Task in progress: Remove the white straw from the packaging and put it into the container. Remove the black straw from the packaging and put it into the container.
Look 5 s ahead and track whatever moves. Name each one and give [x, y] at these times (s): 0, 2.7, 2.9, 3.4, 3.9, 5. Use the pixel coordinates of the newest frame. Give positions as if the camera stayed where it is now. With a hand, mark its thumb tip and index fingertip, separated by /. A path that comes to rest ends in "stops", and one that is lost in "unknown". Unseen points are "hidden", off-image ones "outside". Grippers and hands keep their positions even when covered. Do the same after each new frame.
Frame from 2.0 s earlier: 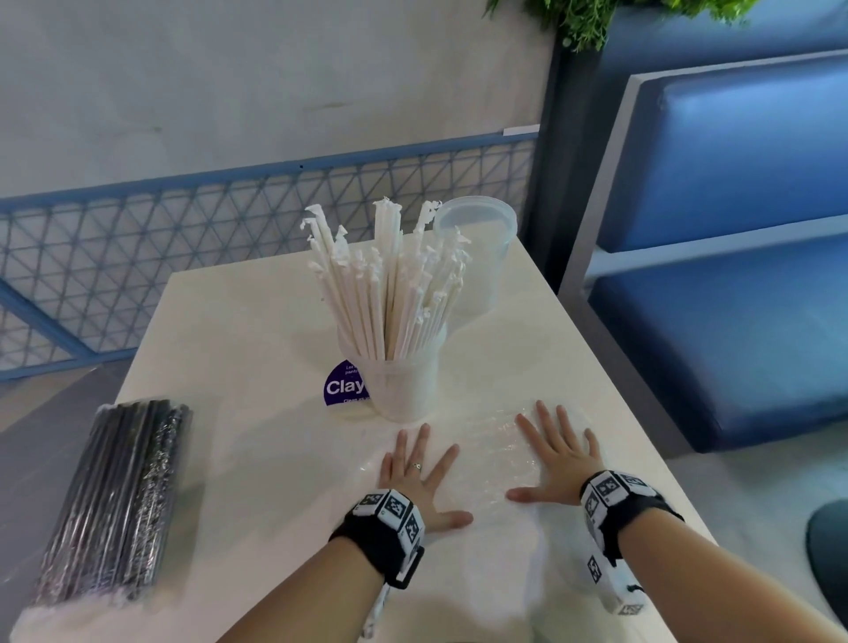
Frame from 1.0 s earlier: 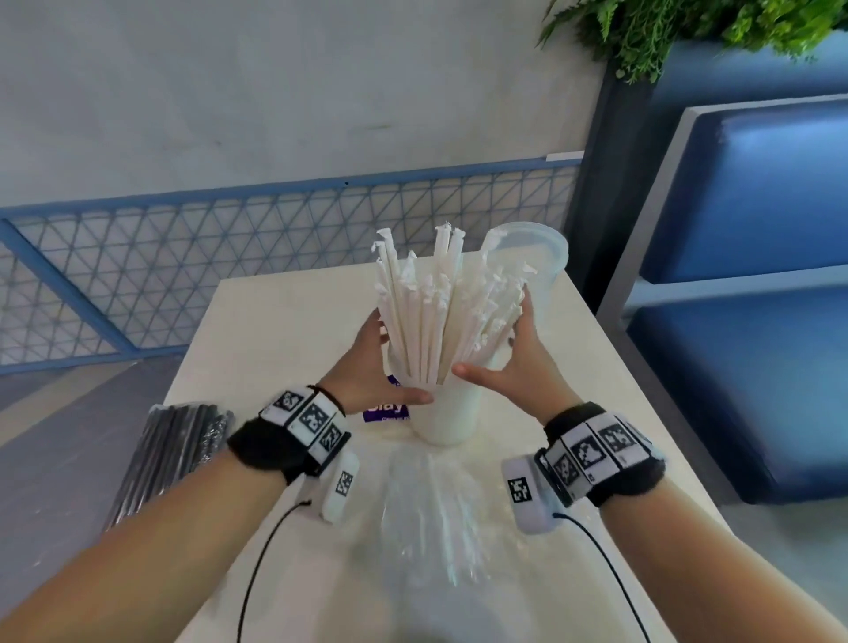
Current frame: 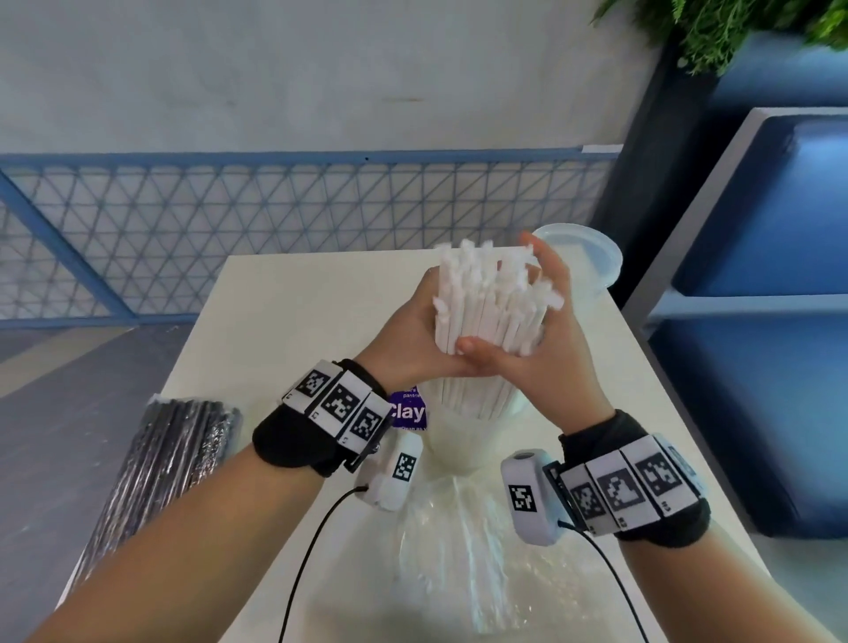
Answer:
bunch of white wrapped straws: [488, 325] [487, 366] stops
clear plastic container: [580, 270] hidden hidden [596, 382] stops
plastic pack of black straws: [170, 467] [170, 467] [170, 467] [170, 467] [170, 467] [211, 451]

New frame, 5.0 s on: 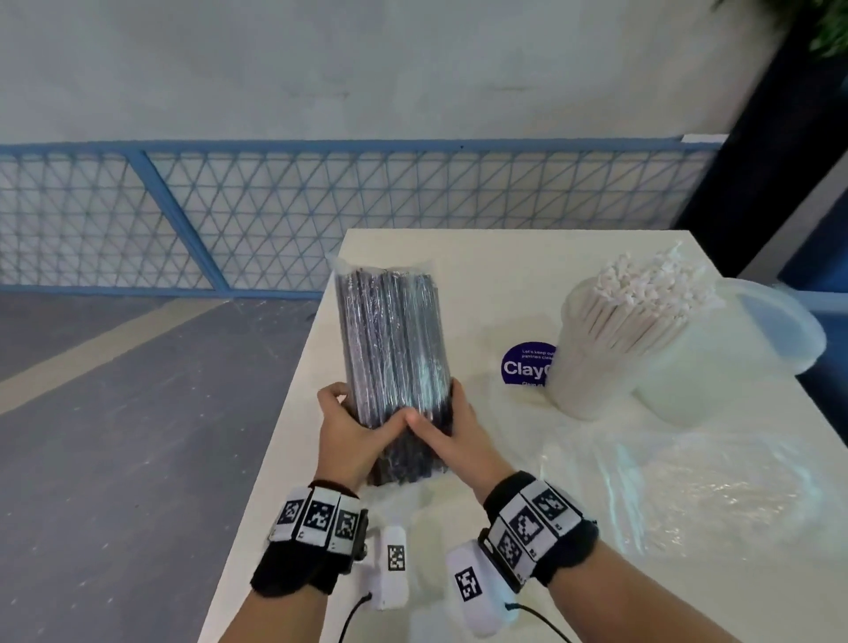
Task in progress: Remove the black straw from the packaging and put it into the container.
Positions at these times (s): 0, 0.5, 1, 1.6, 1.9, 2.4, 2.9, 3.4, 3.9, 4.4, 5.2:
plastic pack of black straws: [394, 371] [554, 373] [715, 439] [572, 382] [606, 366] [789, 402] [652, 435] [649, 437] [636, 438] stops
left hand: [412, 414]/[358, 388] [592, 477]/[541, 428] [842, 512]/[720, 380] [587, 385]/[590, 383] [592, 396]/[539, 378] [789, 459]/[742, 381] [713, 481]/[632, 394] [694, 468]/[637, 390] [685, 465]/[632, 391] [692, 465]/[645, 394] [680, 465]/[609, 388]
right hand: [399, 411]/[426, 377] [543, 476]/[570, 357] [821, 517]/[759, 432] [773, 498]/[720, 392] [788, 449]/[777, 375] outside [780, 385]/[822, 345] [735, 386]/[779, 348] [703, 385]/[701, 381] [705, 381]/[695, 376] [725, 386]/[741, 370]

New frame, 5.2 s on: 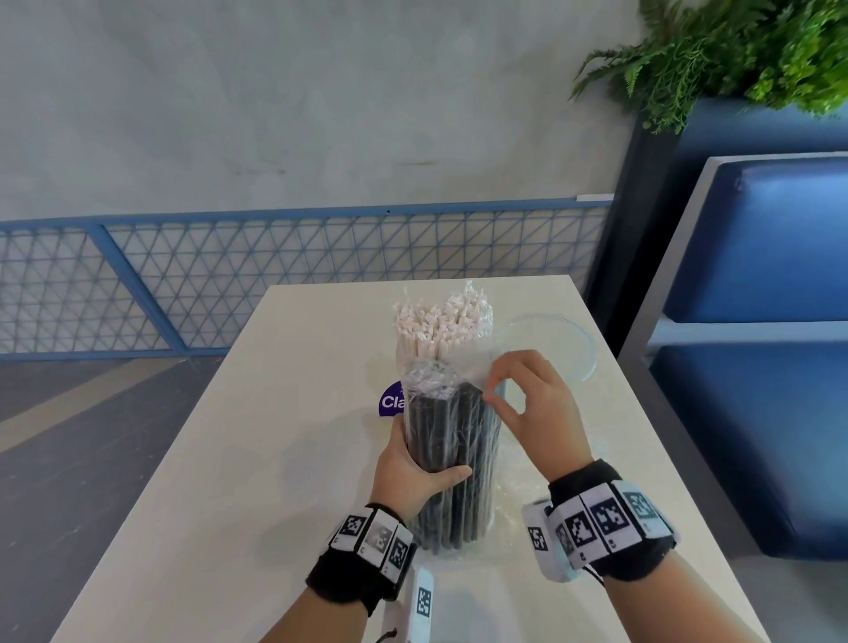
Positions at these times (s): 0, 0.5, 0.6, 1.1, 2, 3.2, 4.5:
left hand: [470, 470]/[424, 408] [469, 472]/[424, 409] [470, 475]/[425, 409] [471, 480]/[432, 408] [466, 500]/[434, 419] [459, 483]/[414, 402] [475, 447]/[436, 371]
right hand: [483, 396]/[490, 381] [479, 391]/[487, 394] [486, 378]/[488, 381] [467, 382]/[463, 370] [485, 337]/[485, 313] [471, 391]/[466, 392] [478, 334]/[489, 331]

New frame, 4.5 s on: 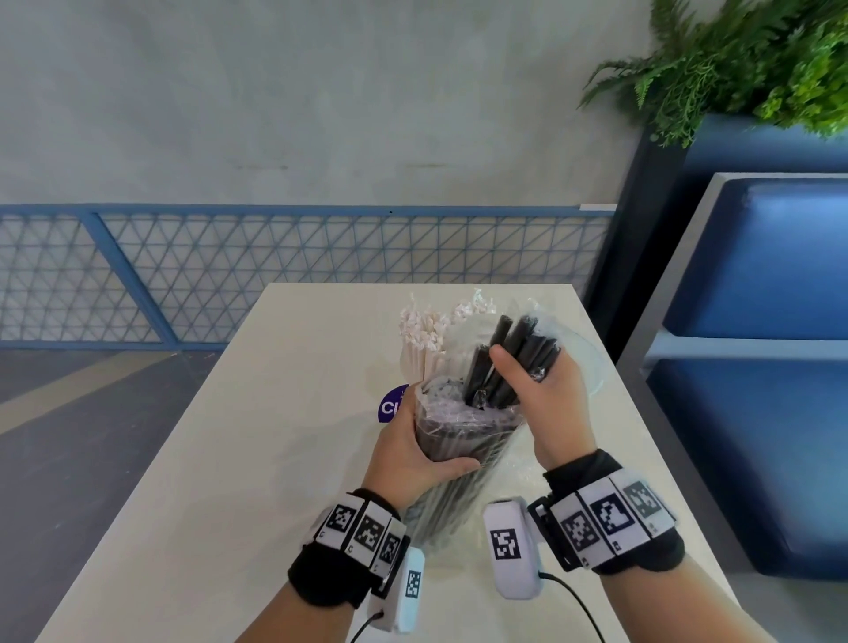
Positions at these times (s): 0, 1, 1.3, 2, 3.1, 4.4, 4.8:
plastic pack of black straws: [456, 461] [450, 455] [452, 453] [452, 448] [447, 452] [439, 453] [434, 448]
bunch of black wrapped straws: [510, 362] [533, 317] [573, 287] [654, 287] [594, 359] stops
left hand: [482, 462]/[445, 383] [473, 456]/[439, 389] [475, 454]/[428, 380] [472, 447]/[419, 380] [466, 453]/[430, 386] [460, 461]/[427, 389] [454, 457]/[421, 388]
right hand: [491, 347]/[500, 343] [480, 369]/[487, 348] [515, 315]/[522, 308] [605, 277]/[605, 280] [489, 365]/[490, 365] [500, 398]/[488, 386] [495, 384]/[489, 389]

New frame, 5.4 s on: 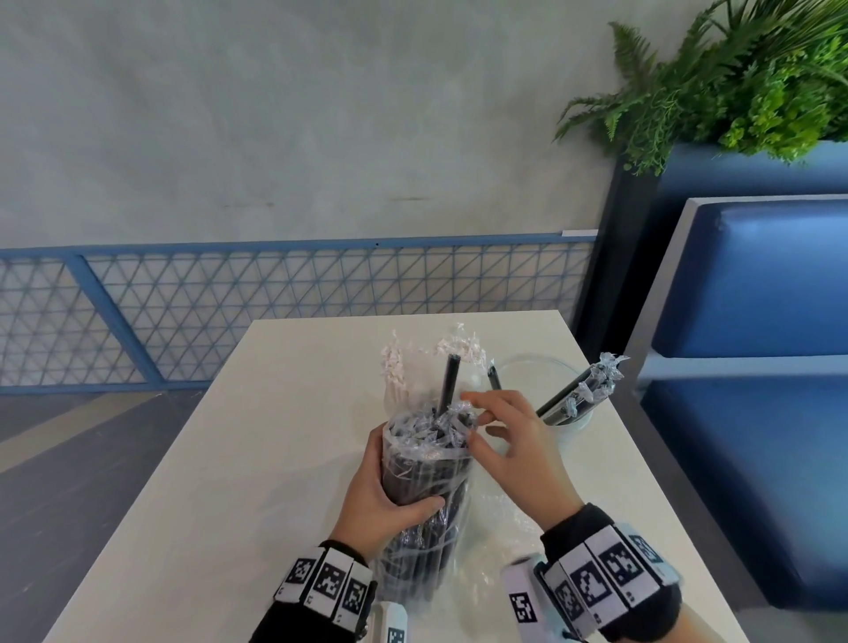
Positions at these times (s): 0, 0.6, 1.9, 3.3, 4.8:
plastic pack of black straws: [425, 499] [422, 501] [425, 504] [411, 508] [412, 510]
bunch of black wrapped straws: hidden hidden [497, 395] [552, 349] [467, 350]
left hand: [446, 504]/[409, 423] [440, 505]/[404, 424] [450, 506]/[415, 426] [430, 503]/[392, 427] [444, 486]/[410, 429]
right hand: [466, 430]/[460, 395] [431, 460]/[447, 427] [452, 402]/[466, 385] [508, 324]/[516, 313] [421, 379]/[441, 347]

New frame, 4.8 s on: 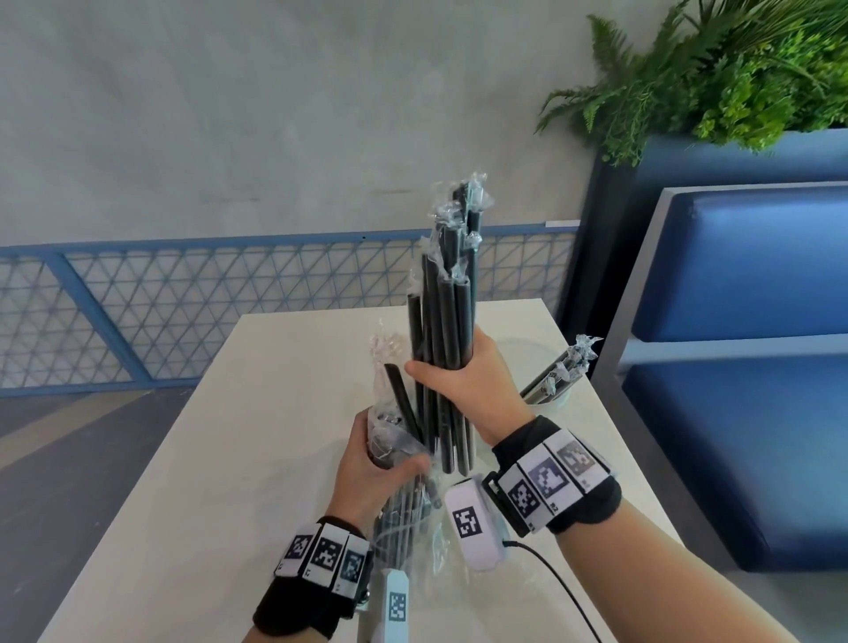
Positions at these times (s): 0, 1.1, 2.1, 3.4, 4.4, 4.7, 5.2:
plastic pack of black straws: [401, 485] [425, 467] [422, 474] [417, 482] stops
bunch of black wrapped straws: [448, 331] [568, 285] [510, 345] stops
bunch of black wrapped straws: hidden hidden hidden hidden [462, 415] [479, 395] [472, 396]
left hand: [431, 462]/[398, 410] [424, 411]/[402, 389] [424, 427]/[402, 399] [440, 487]/[407, 417] [432, 478]/[402, 424] [432, 478]/[400, 426] [438, 476]/[418, 417]
right hand: [407, 361]/[425, 331] [515, 301]/[540, 287] [502, 372]/[537, 318] [414, 459]/[426, 398] [445, 395]/[449, 394] [474, 360]/[467, 363] [433, 414]/[445, 390]

